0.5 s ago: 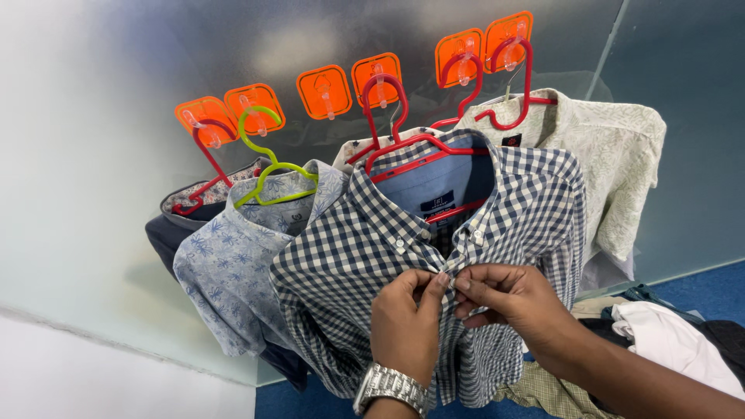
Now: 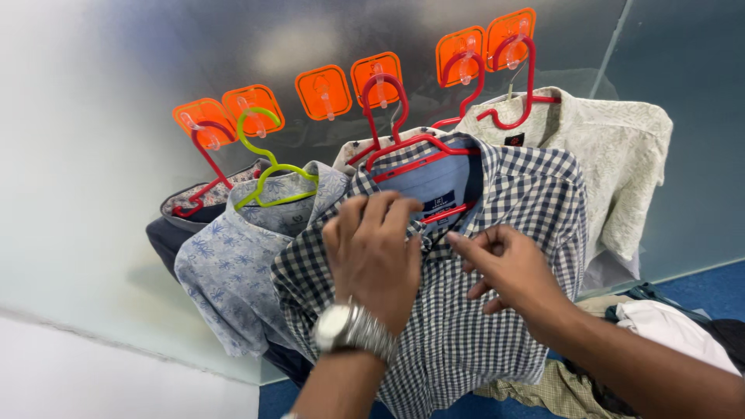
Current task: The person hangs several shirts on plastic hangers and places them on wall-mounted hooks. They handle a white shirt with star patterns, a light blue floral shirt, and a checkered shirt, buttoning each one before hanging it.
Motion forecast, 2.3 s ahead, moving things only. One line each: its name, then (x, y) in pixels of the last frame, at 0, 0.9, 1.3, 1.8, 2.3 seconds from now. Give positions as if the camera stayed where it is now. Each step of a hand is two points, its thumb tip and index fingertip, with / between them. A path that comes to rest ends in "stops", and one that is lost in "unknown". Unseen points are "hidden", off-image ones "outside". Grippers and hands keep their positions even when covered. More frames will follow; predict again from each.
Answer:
left hand: (418, 243)/(412, 215) (432, 206)/(422, 214) (443, 215)/(430, 215) (438, 215)/(433, 216) (433, 223)/(432, 216)
right hand: (456, 237)/(474, 257) (455, 226)/(457, 245) (449, 221)/(451, 242) (453, 224)/(448, 234) (454, 227)/(453, 236)

